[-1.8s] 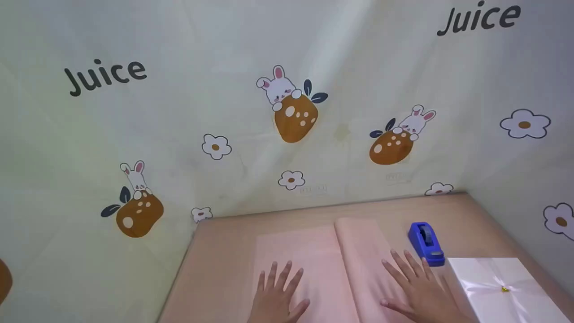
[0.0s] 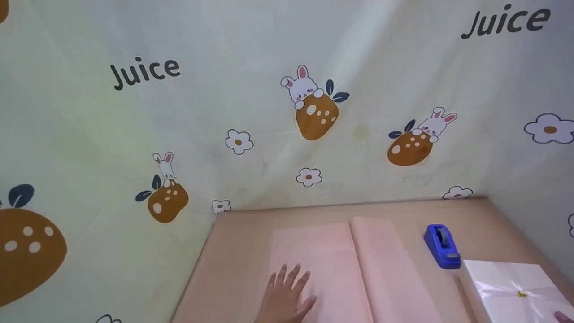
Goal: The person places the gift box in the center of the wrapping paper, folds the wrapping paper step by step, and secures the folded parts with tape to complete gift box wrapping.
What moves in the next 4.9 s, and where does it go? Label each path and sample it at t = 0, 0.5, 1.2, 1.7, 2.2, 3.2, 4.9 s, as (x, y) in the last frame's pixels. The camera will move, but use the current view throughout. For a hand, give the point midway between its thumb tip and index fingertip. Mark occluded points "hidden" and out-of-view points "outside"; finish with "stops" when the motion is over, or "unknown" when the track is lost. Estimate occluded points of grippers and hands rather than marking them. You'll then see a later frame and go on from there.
white gift box with ribbon: hidden hidden (411, 256) (343, 256) (335, 269) stops
left hand: (310, 288) (313, 287) (332, 277) (314, 261) (303, 269) (308, 273) unknown

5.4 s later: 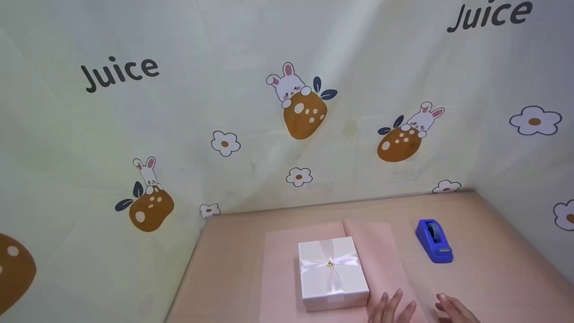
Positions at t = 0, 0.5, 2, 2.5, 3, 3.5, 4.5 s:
white gift box with ribbon: (332, 272) (332, 272) (353, 276) stops
pink wrapping paper: (342, 275) (341, 278) (359, 275) (354, 275) (375, 273) (381, 270) (370, 261)

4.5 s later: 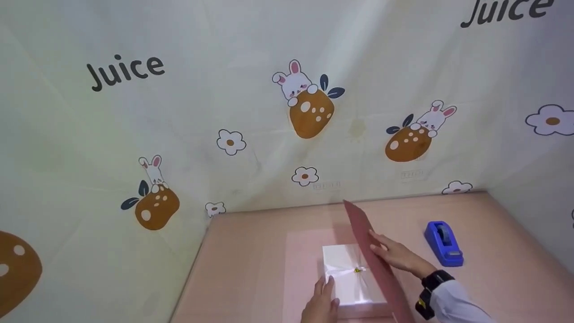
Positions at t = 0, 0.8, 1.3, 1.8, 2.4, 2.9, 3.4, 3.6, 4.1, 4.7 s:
white gift box with ribbon: (354, 278) (342, 280) stops
pink wrapping paper: (378, 269) (363, 273) (359, 273) stops
left hand: (332, 290) (333, 289) (323, 289) (273, 283) stops
right hand: (368, 240) (369, 281) (356, 289) (355, 293) stops

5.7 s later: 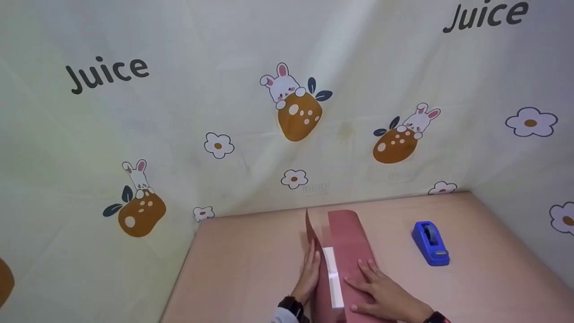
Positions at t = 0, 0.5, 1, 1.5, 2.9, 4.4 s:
left hand: (311, 246) (310, 239) (325, 274) (337, 286) (349, 290) (349, 291)
right hand: (344, 295) (344, 295) (344, 294) (342, 292) (440, 251) unknown

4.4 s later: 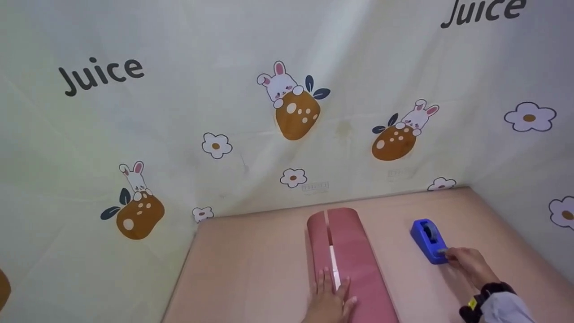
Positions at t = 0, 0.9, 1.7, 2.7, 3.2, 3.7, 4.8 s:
piece of clear tape: hidden (444, 257) (424, 270) (334, 268) (335, 268) hidden (335, 268)

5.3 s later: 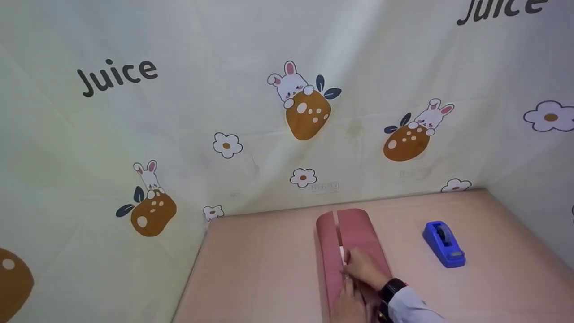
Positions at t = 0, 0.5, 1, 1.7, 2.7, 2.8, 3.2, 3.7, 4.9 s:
white gift box with ribbon: (343, 257) (343, 257) (343, 257) (343, 257) (350, 279) (351, 279) (352, 270) stops
right hand: (340, 270) (342, 268) (347, 268) (351, 270) (387, 286) (388, 292) (385, 288) (391, 306) (384, 320)

